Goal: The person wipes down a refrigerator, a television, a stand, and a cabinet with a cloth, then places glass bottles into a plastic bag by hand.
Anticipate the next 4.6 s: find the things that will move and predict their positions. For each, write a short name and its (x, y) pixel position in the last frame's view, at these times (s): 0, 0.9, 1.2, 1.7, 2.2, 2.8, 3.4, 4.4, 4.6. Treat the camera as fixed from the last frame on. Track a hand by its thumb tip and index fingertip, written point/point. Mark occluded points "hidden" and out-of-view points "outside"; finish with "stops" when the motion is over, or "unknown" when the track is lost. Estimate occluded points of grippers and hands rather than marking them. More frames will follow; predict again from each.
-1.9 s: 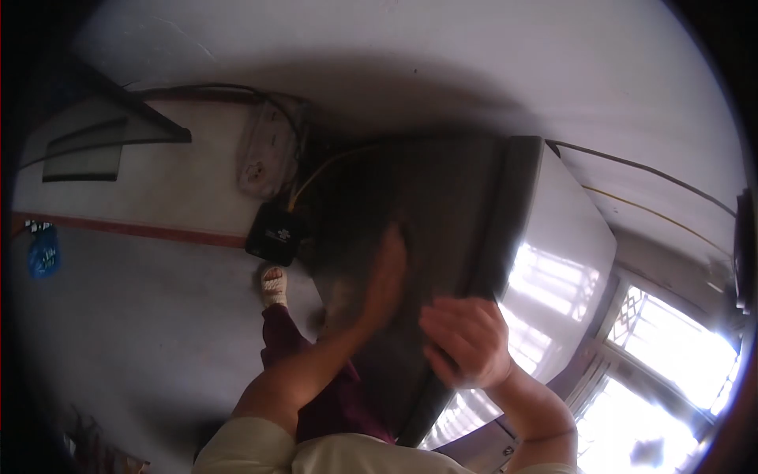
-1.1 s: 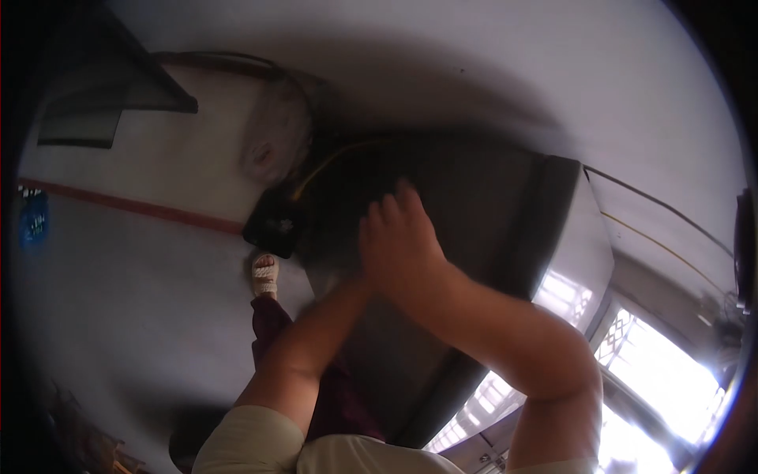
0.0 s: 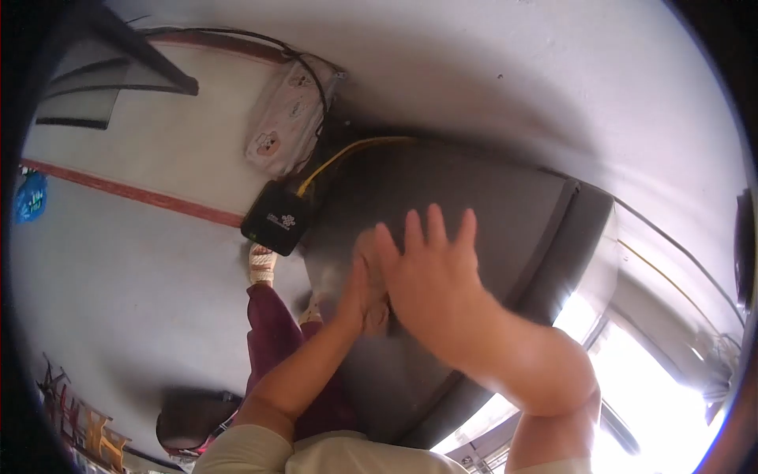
tan cleaning cloth: (373, 282) (281, 369) (273, 435) outside outside hidden hidden hidden hidden
left hand: (362, 259)/(377, 254) (265, 335)/(299, 310) (224, 451)/(233, 421) outside outside unknown
right hand: (390, 275)/(388, 224) (280, 394)/(297, 347) (317, 437)/(312, 402) outside outside unknown

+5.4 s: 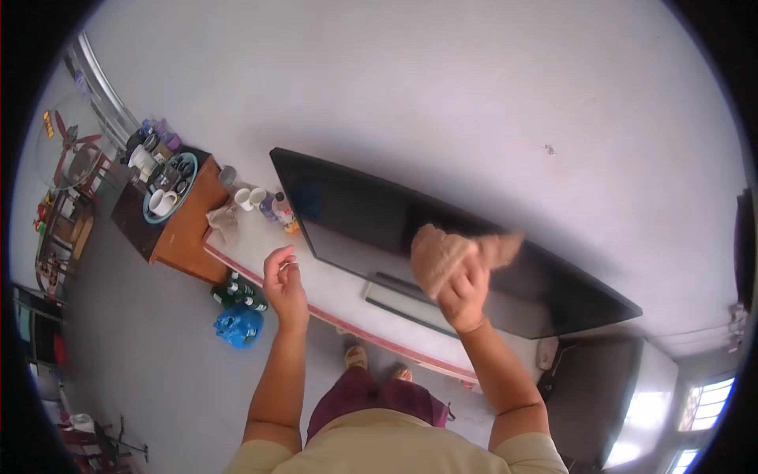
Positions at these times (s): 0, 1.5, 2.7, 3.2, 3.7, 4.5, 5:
tan cleaning cloth: (452, 255) (358, 292) (526, 351) (490, 343) (482, 337) (475, 356) (357, 305)
left hand: (294, 267)/(291, 248) (310, 272)/(316, 271) (452, 341)/(454, 337) (392, 316)/(385, 309) (384, 304)/(378, 307) (359, 310)/(359, 306) (350, 304)/(355, 300)
right hand: (434, 285)/(434, 274) (345, 293)/(348, 285) (520, 350)/(523, 348) (478, 351)/(486, 341) (470, 340)/(477, 333) (461, 355)/(469, 349) (345, 316)/(351, 308)

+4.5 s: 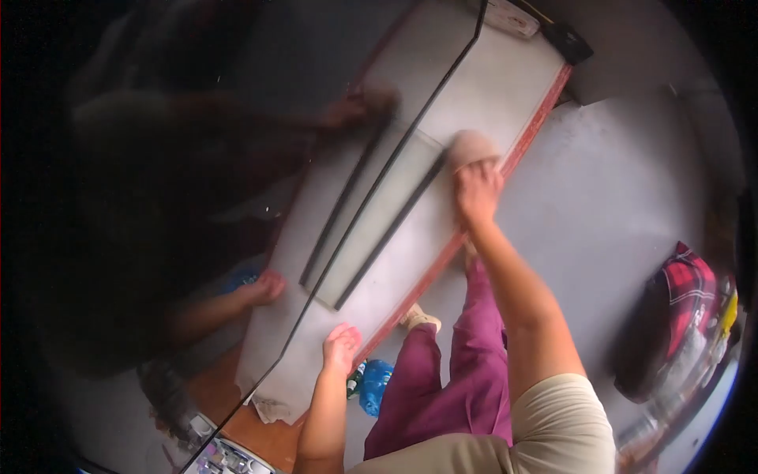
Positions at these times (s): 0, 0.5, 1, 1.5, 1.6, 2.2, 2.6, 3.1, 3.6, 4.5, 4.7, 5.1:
tan cleaning cloth: (473, 155) (345, 324) (352, 331) (364, 308) (365, 304) (401, 258) (342, 351) (331, 358) (322, 360) (329, 407) (325, 461) outside
left hand: (349, 335)/(346, 322) (339, 345)/(336, 332) (341, 372)/(337, 359) (339, 382)/(336, 368) (341, 386)/(337, 373) (365, 400)/(361, 389) (361, 409)/(359, 399) (352, 411)/(348, 401) (338, 423)/(331, 416) (347, 444)/(341, 437) (341, 454)/(337, 447) outside
right hand: (462, 183)/(455, 164) (357, 345)/(348, 332) (363, 335)/(358, 324) (378, 320)/(372, 307) (377, 316)/(371, 304) (395, 285)/(391, 270) (355, 365)/(351, 358) (343, 374)/(339, 367) (332, 374)/(324, 363) (341, 415)/(337, 410) (320, 462)/(318, 452) outside

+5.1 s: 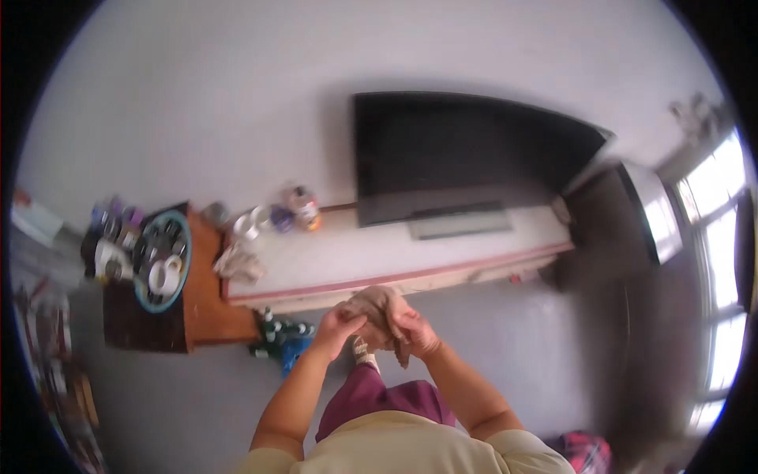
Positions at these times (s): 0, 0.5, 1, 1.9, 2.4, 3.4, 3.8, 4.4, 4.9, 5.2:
tan cleaning cloth: (379, 318) (538, 427) (544, 440) (552, 368) (594, 364) (587, 312) (588, 308) (564, 313) (544, 270) (522, 264)
left hand: (364, 318)/(362, 305) (508, 439)/(534, 410) (530, 428)/(540, 420) (553, 355)/(554, 365) (591, 356)/(588, 357) (516, 376)/(512, 372) (558, 385)/(557, 380) (564, 394)/(562, 398) (505, 288)/(507, 283) (492, 274)/(495, 269)
right hand: (396, 315)/(385, 310) (552, 431)/(549, 420) (549, 456)/(555, 453) (529, 389)/(563, 370) (598, 368)/(598, 358) (594, 312)/(589, 307) (595, 308)/(589, 305) (573, 311)/(566, 310) (547, 271)/(548, 270) (515, 270)/(515, 266)

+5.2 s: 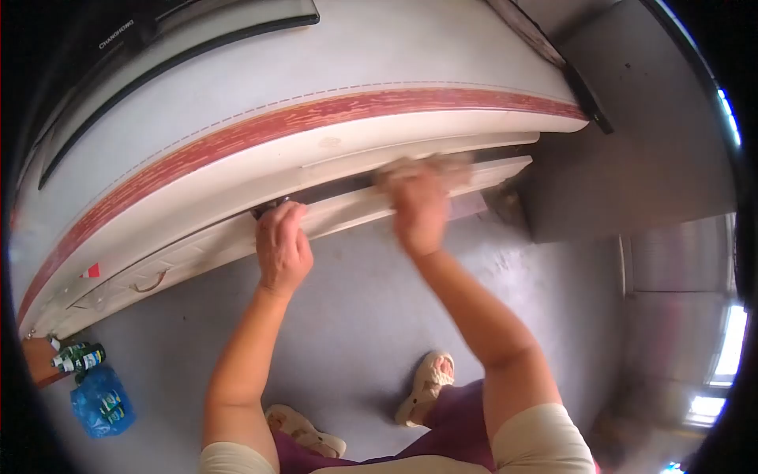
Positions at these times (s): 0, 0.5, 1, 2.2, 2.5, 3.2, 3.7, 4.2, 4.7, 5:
tan cleaning cloth: (420, 174) (472, 170) (509, 159) (284, 216) (334, 198) (321, 221) (337, 278) (400, 193) (370, 164) (467, 146)
left hand: (294, 222)/(298, 202) (313, 224)/(312, 202) (292, 236)/(299, 218) (261, 258)/(263, 248) (231, 257)/(235, 246) (241, 250)/(244, 238) (362, 300)/(317, 229) (348, 235)/(364, 216) (324, 225)/(327, 196) (327, 225)/(341, 197)
right hand: (396, 197)/(394, 185) (474, 186)/(473, 166) (496, 178)/(505, 156) (290, 243)/(276, 226) (334, 231)/(320, 210) (316, 248)/(318, 221) (331, 253)/(322, 230) (417, 175)/(433, 155) (359, 186)/(347, 169) (454, 164)/(447, 143)

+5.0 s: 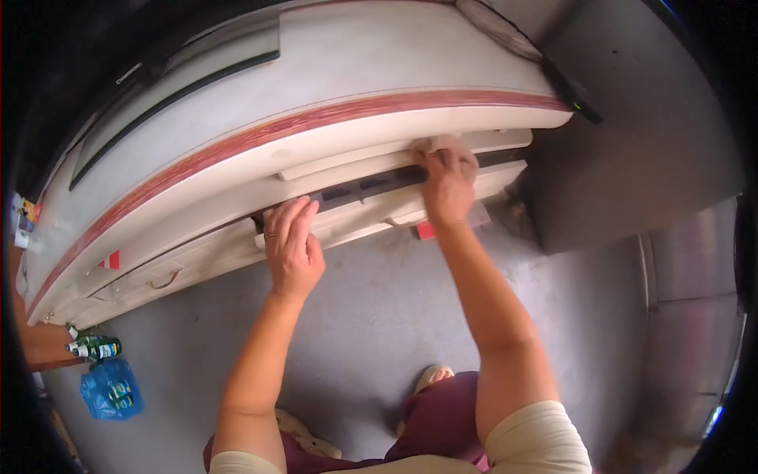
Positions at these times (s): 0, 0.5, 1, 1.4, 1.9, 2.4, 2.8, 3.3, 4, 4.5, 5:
tan cleaning cloth: (443, 152) (506, 145) (523, 142) (524, 144) (430, 165) (295, 200) (238, 229) (153, 262) (176, 273) (150, 269) (144, 272)
left hand: (303, 227)/(311, 202) (357, 191)/(362, 166) (356, 188)/(365, 162) (353, 189)/(362, 164) (334, 213)/(345, 183) (208, 246)/(207, 232) (192, 251)/(191, 240) (149, 271)/(148, 267) (167, 271)/(163, 262) (148, 271)/(131, 258) (137, 281)/(133, 293)
right hand: (432, 170)/(422, 150) (499, 146)/(493, 130) (517, 144)/(516, 128) (511, 144)/(515, 133) (394, 179)/(415, 154) (259, 222)/(276, 183) (236, 228)/(230, 194) (161, 281)/(151, 255) (228, 267)/(233, 248) (246, 286)/(253, 271) (247, 288)/(248, 282)

